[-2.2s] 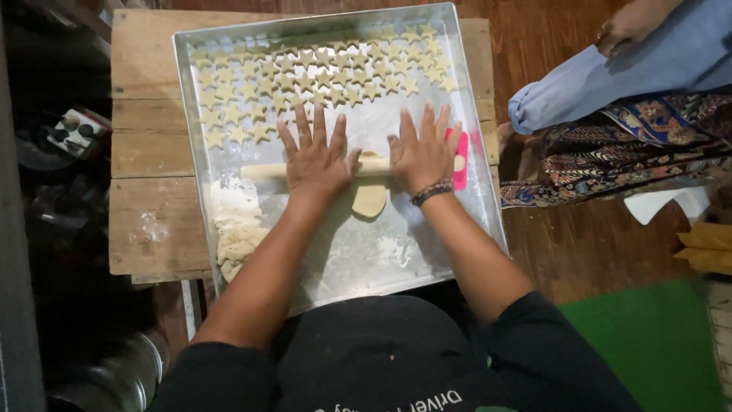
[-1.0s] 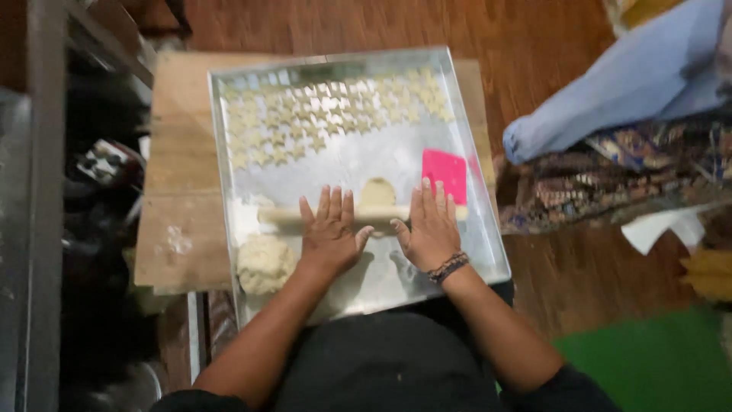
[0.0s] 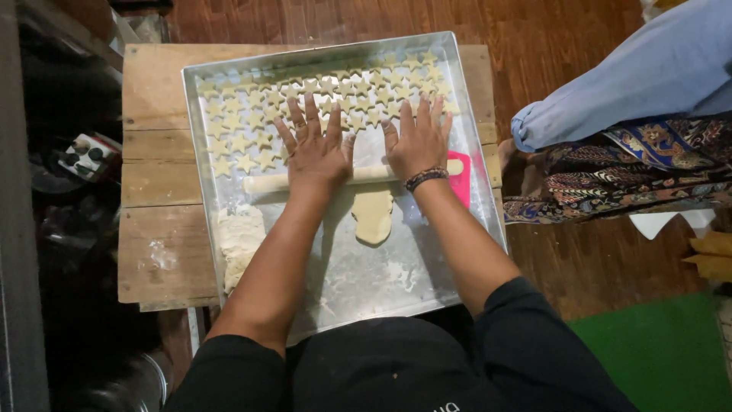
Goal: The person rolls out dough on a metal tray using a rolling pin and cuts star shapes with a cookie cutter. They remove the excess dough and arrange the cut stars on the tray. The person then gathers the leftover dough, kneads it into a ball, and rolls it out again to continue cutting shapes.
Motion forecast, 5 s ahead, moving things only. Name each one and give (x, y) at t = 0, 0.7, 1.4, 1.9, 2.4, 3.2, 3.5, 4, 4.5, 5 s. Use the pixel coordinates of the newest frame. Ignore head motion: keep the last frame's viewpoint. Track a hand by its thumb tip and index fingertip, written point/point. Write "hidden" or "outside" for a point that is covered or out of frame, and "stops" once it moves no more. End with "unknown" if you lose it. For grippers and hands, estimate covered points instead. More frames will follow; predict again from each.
wooden rolling pin: (353, 176) (356, 200) (357, 230) (355, 235) (353, 231) (353, 231) (354, 236) (353, 233) (351, 214) (351, 230)
left hand: (355, 132)/(335, 107) (366, 198)/(346, 164) (359, 249)/(353, 228) (363, 197)/(351, 171) (366, 191)/(348, 162) (366, 193)/(346, 161) (368, 208)/(348, 173) (370, 206)/(351, 173) (363, 164)/(344, 132) (368, 196)/(344, 167)
right hand: (383, 122)/(406, 104) (386, 190)/(402, 158) (398, 251)/(410, 225) (388, 199)/(403, 172) (383, 194)/(402, 167) (384, 195)/(400, 167) (380, 209)/(396, 176) (384, 209)/(397, 180) (389, 162)/(400, 141) (382, 194)/(397, 167)

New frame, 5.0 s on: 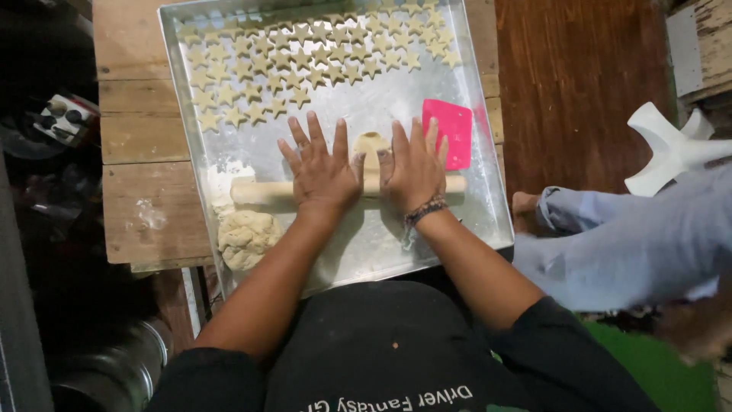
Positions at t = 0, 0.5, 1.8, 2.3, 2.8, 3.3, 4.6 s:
wooden rolling pin: (349, 189) (348, 172) (346, 160) (348, 170) (344, 151) (344, 156) (339, 137)
left hand: (366, 153)/(340, 122) (358, 125)/(333, 97) (341, 105)/(315, 78) (356, 136)/(329, 110) (346, 92)/(316, 70) (355, 113)/(323, 88) (344, 77)/(322, 53)
right hand: (381, 150)/(395, 123) (386, 120)/(400, 102) (388, 104)/(397, 82) (387, 129)/(400, 104) (382, 82)/(399, 68) (382, 100)/(399, 82) (383, 61)/(390, 50)

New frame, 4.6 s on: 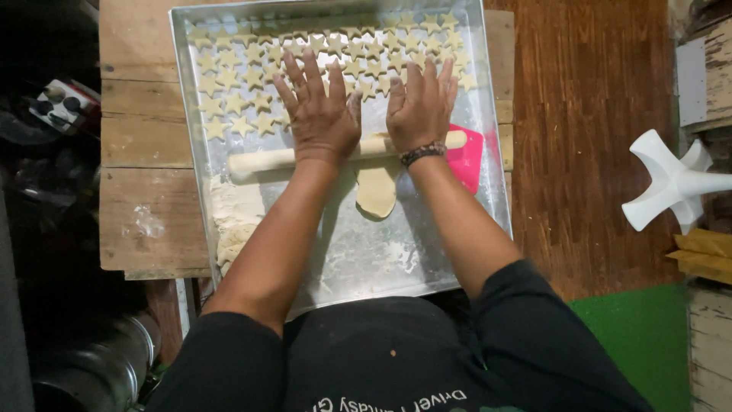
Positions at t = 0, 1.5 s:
wooden rolling pin: (348, 152) (348, 171)
left hand: (357, 92)/(337, 66) (369, 156)/(349, 123)
right hand: (399, 80)/(406, 68) (396, 148)/(414, 124)

